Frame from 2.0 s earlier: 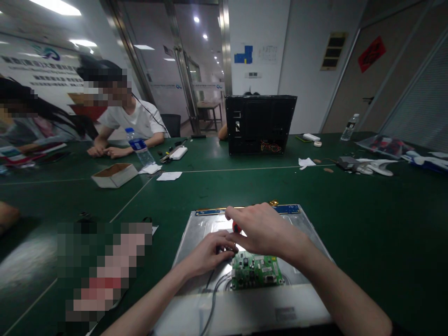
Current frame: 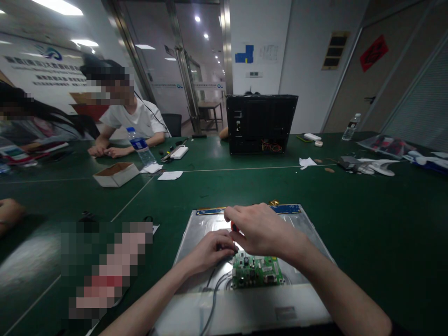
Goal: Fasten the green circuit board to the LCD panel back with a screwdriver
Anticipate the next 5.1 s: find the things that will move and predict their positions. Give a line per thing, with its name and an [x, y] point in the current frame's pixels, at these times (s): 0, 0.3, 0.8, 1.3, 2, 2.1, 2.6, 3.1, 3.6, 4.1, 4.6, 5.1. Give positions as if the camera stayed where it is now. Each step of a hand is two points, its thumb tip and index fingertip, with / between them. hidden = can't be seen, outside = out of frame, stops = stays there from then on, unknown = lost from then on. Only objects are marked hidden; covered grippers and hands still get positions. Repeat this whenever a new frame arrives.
red-handled screwdriver: [234, 229] [236, 227] [236, 226] [235, 228] [238, 226] [237, 225] [244, 216] [249, 213] [251, 230] [248, 243] stops
left hand: [234, 253]/[237, 257] [233, 253]/[235, 258] [233, 253]/[236, 258] [234, 253]/[236, 257] [231, 254]/[235, 255] [232, 250]/[234, 253] [231, 239]/[238, 234] [230, 239]/[233, 241] [225, 267]/[231, 273] [227, 284]/[234, 291] [228, 284]/[236, 287] [227, 287]/[238, 286]
right hand: [232, 232]/[230, 225] [230, 228]/[232, 221] [229, 228]/[233, 222] [232, 228]/[231, 223] [234, 227]/[234, 224] [235, 227]/[234, 224] [240, 218]/[241, 214] [246, 215]/[248, 212] [247, 232]/[248, 227] [245, 247]/[244, 241] stops

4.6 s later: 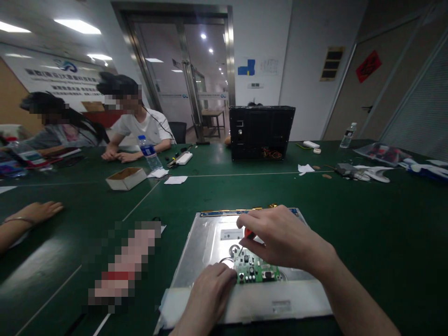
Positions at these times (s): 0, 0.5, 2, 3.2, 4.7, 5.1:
red-handled screwdriver: [248, 234] [249, 234] [246, 245] [240, 254] [236, 257] [236, 257]
right hand: [245, 240]/[245, 235] [246, 239]/[246, 234] [245, 252]/[243, 248] [238, 263]/[235, 255] [234, 263]/[234, 257] [231, 266]/[232, 257]

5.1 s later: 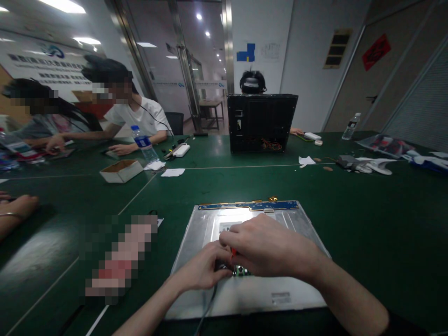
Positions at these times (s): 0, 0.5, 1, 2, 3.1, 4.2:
right hand: [229, 262]/[230, 252] [239, 265]/[233, 257] [234, 265]/[233, 255] [233, 267]/[232, 255] [229, 263]/[231, 253] [232, 261]/[231, 251]

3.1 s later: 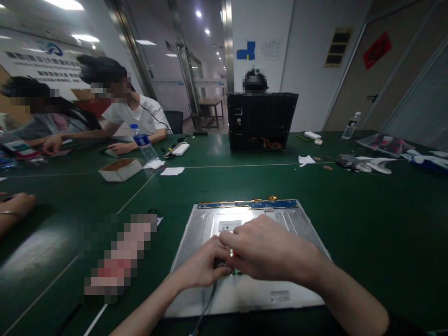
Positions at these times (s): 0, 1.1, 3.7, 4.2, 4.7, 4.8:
red-handled screwdriver: [233, 253] [236, 252] [239, 262] [234, 251] stops
right hand: [228, 262]/[229, 252] [231, 259]/[229, 249] [237, 278]/[226, 265] [232, 260]/[232, 252] stops

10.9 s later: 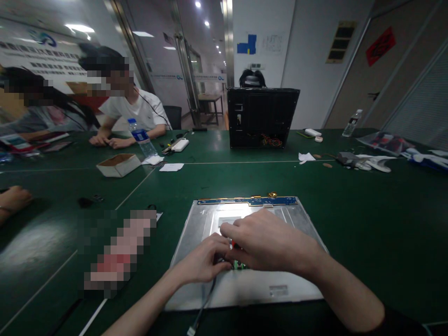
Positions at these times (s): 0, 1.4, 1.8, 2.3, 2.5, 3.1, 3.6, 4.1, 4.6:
right hand: [228, 254]/[230, 243] [234, 259]/[229, 248] [235, 260]/[231, 249] [232, 258]/[231, 248] [235, 259]/[233, 248] [236, 260]/[232, 249] [234, 260]/[231, 246] [232, 257]/[230, 245] [228, 255]/[230, 243]

